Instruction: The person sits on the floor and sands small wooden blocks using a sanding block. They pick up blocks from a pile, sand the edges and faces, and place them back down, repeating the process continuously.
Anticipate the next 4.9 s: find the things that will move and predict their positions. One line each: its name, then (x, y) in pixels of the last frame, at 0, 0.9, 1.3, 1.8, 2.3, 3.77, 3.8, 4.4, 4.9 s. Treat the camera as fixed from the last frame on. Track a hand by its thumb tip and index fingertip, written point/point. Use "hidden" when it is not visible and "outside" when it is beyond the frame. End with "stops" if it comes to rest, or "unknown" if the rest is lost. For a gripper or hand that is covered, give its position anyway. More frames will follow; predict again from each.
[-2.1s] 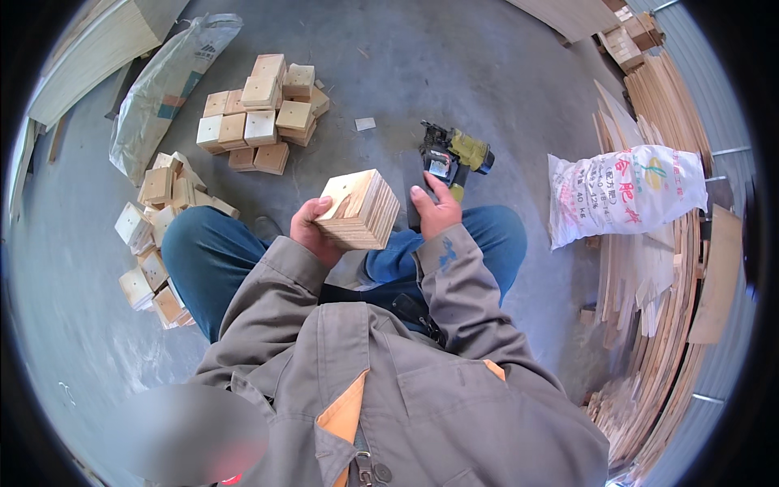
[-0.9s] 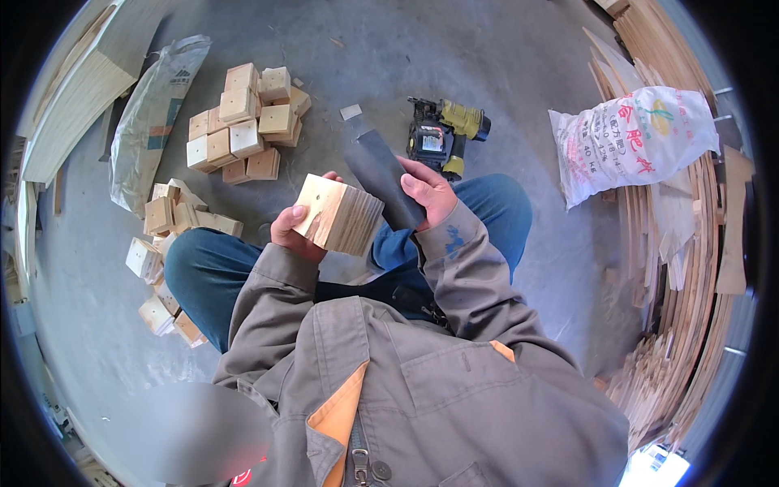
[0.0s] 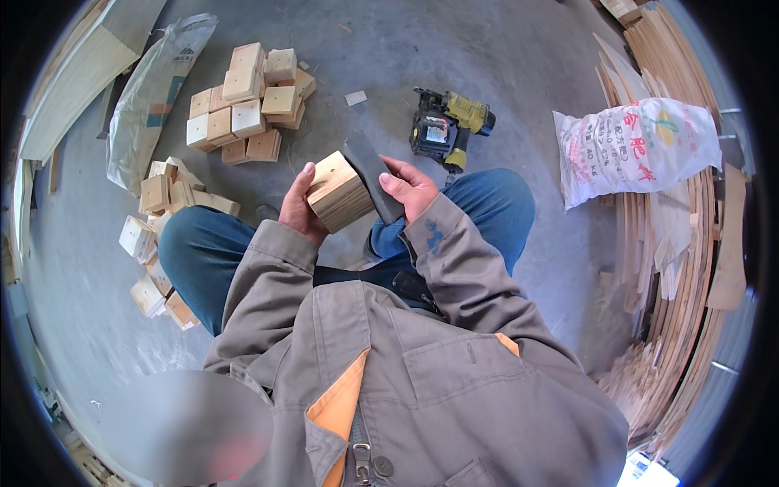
layered plywood block with a dark knot: (338, 192) (325, 195) (317, 192) (325, 191) (335, 189) (241, 320) (242, 321) (233, 309) (228, 305)
dark gray sanding block: (372, 178) (382, 180) (369, 183) (377, 180) (393, 172) (399, 174) (397, 174) (395, 179) (391, 181)
left hand: (307, 163)/(337, 169) (314, 170)/(338, 168) (308, 170)/(329, 168) (308, 169)/(333, 165) (307, 174)/(336, 167) (228, 324)/(234, 316) (232, 324)/(238, 316) (234, 317)/(240, 320) (227, 318)/(237, 316)
right hand: (382, 176)/(376, 159) (386, 178)/(388, 162) (373, 187)/(375, 165) (381, 188)/(383, 165) (394, 168)/(399, 154) (398, 165)/(402, 156) (398, 166)/(402, 156) (392, 175)/(398, 163) (389, 179)/(396, 165)

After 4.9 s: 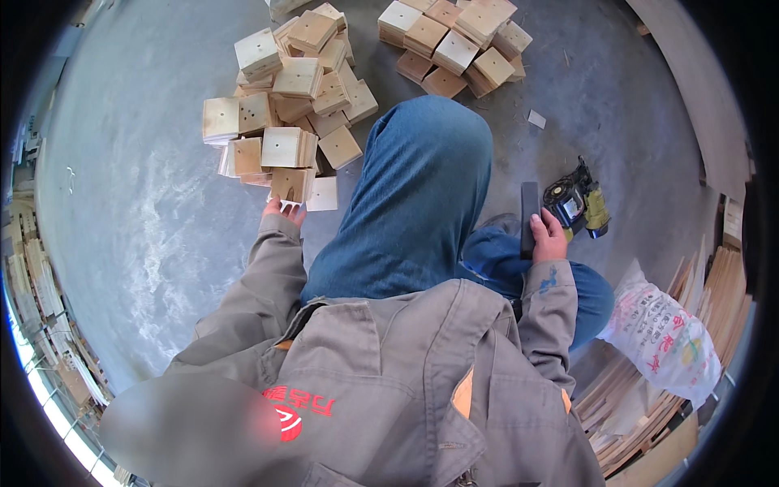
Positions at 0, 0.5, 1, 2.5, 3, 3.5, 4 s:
layered plywood block with a dark knot: (290, 187) (247, 162) stops
dark gray sanding block: (529, 218) (529, 210) (526, 202) (540, 204) (568, 211) (554, 212) (548, 209)
pale layered plywood block: (478, 22) (478, 22) (478, 22) (479, 53) (523, 160) (526, 184) (526, 184)
left hand: (273, 196)/(282, 200) (286, 145)/(290, 149) outside (468, 40)/(457, 48) (504, 149)/(495, 144) (504, 162)/(505, 165) (514, 172)/(518, 169)
right hand: (533, 217)/(540, 208) (533, 214)/(541, 205) (529, 210)/(535, 199) (538, 222)/(550, 202) (576, 224)/(576, 203) (565, 220)/(564, 202) (567, 218)/(558, 202)

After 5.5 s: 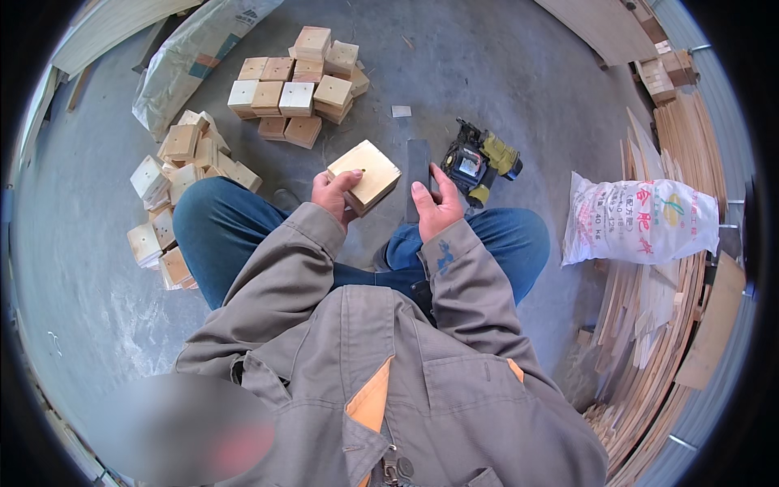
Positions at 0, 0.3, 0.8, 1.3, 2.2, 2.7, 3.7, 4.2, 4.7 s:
dark gray sanding block: (417, 179) (414, 178) (394, 185) (386, 175) (384, 146) (417, 135) (398, 156) (434, 167) (409, 182)
pale layered plywood block: (363, 178) (363, 176) (343, 159) (345, 159) (343, 155) (363, 161) (348, 157) (355, 158) (354, 163)
left hand: (357, 172)/(347, 170) (354, 169)/(349, 169) (333, 157)/(336, 157) (338, 160)/(343, 160) (334, 155)/(346, 155) (350, 160)/(364, 158) (336, 160)/(350, 150) (340, 166)/(353, 139) (338, 159)/(353, 147)
right hand: (415, 187)/(429, 168) (407, 190)/(425, 168) (393, 199)/(409, 171) (377, 191)/(398, 157) (375, 172)/(392, 135) (406, 157)/(433, 124) (388, 185)/(412, 151) (438, 171)/(445, 152) (412, 197)/(420, 166)

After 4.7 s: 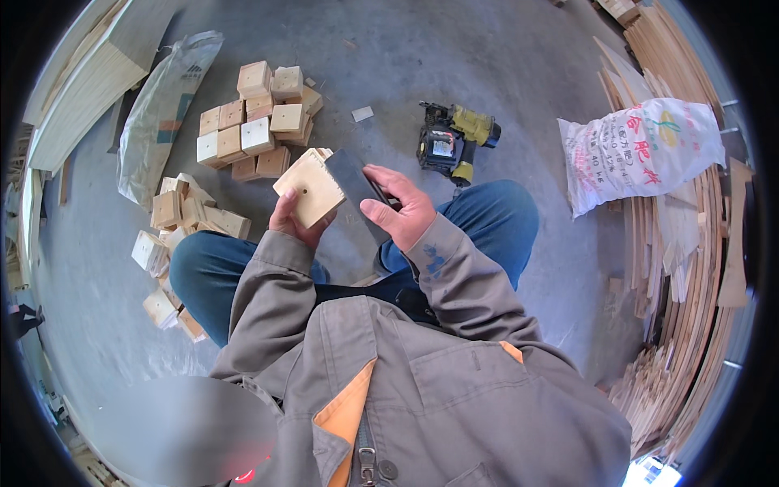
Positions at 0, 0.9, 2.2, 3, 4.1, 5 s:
dark gray sanding block: (359, 192) (345, 187) (368, 181) (367, 176) (400, 176) (358, 197)
pale layered plywood block: (310, 187) (313, 193) (317, 185) (322, 188) (334, 202) (344, 212)
left hand: (290, 190)/(308, 172) (311, 189)/(319, 186) (307, 187)/(319, 181) (306, 191)/(323, 182) (330, 218)/(331, 177) (361, 236)/(328, 183)
right hand: (365, 206)/(367, 172) (349, 219)/(351, 179) (367, 197)/(379, 164) (370, 194)/(380, 163) (398, 172)/(409, 153) (366, 205)/(368, 177)

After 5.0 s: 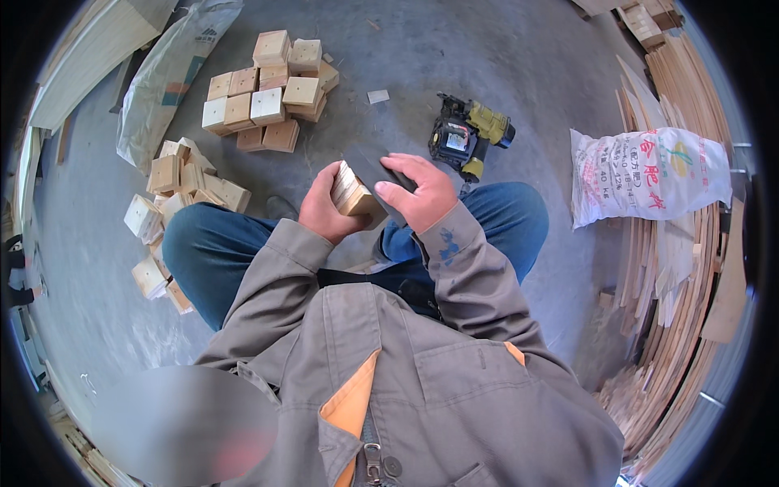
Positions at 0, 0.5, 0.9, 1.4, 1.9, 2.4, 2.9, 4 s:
dark gray sanding block: (375, 181) (424, 172) (407, 180) (401, 179) (425, 162) (406, 166) (403, 205) (407, 142)
pale layered plywood block: (355, 195) (364, 185) (359, 191) (363, 196) (362, 188) (366, 178) (366, 178) (356, 178)
left hand: (371, 221)/(342, 163) (364, 211)/(342, 158) (363, 209)/(338, 164) (367, 216)/(345, 168) (359, 195)/(350, 170) (338, 168)/(349, 165) (331, 166)/(369, 167) (330, 164)/(358, 165)
right hand: (383, 190)/(387, 162) (427, 169)/(436, 153) (403, 180)/(411, 158) (395, 179)/(402, 158) (429, 162)/(434, 147) (403, 179)/(419, 155) (411, 168)/(406, 156) (404, 163)/(419, 129)

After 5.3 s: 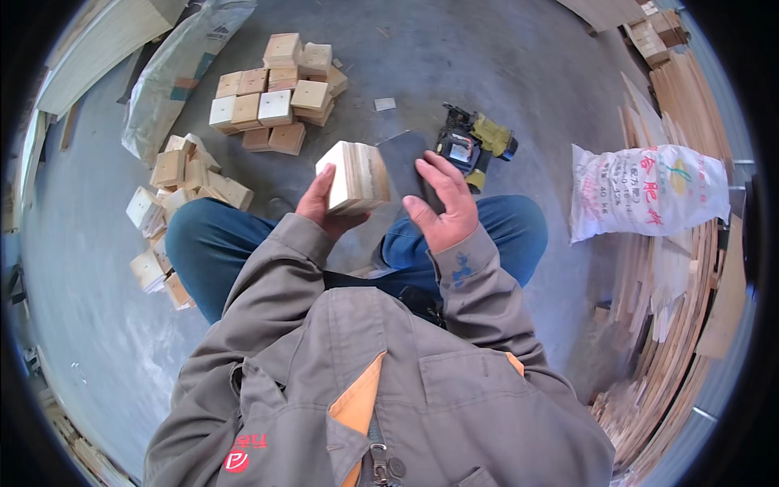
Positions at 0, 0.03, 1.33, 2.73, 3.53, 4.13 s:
dark gray sanding block: (408, 172) (391, 173) hidden hidden hidden hidden
pale layered plywood block: (353, 178) (351, 181) (204, 327) (244, 227) (235, 226) (237, 226)
left hand: (329, 165)/(357, 168) (332, 168)/(358, 171) (196, 334)/(201, 331) (242, 230)/(221, 226) (252, 233)/(231, 207) (243, 240)/(227, 211)
right hand: (410, 205)/(421, 168) (399, 208)/(409, 168) (433, 183)/(444, 163) (413, 203)/(426, 179) (411, 207)/(424, 184) (412, 211)/(423, 187)

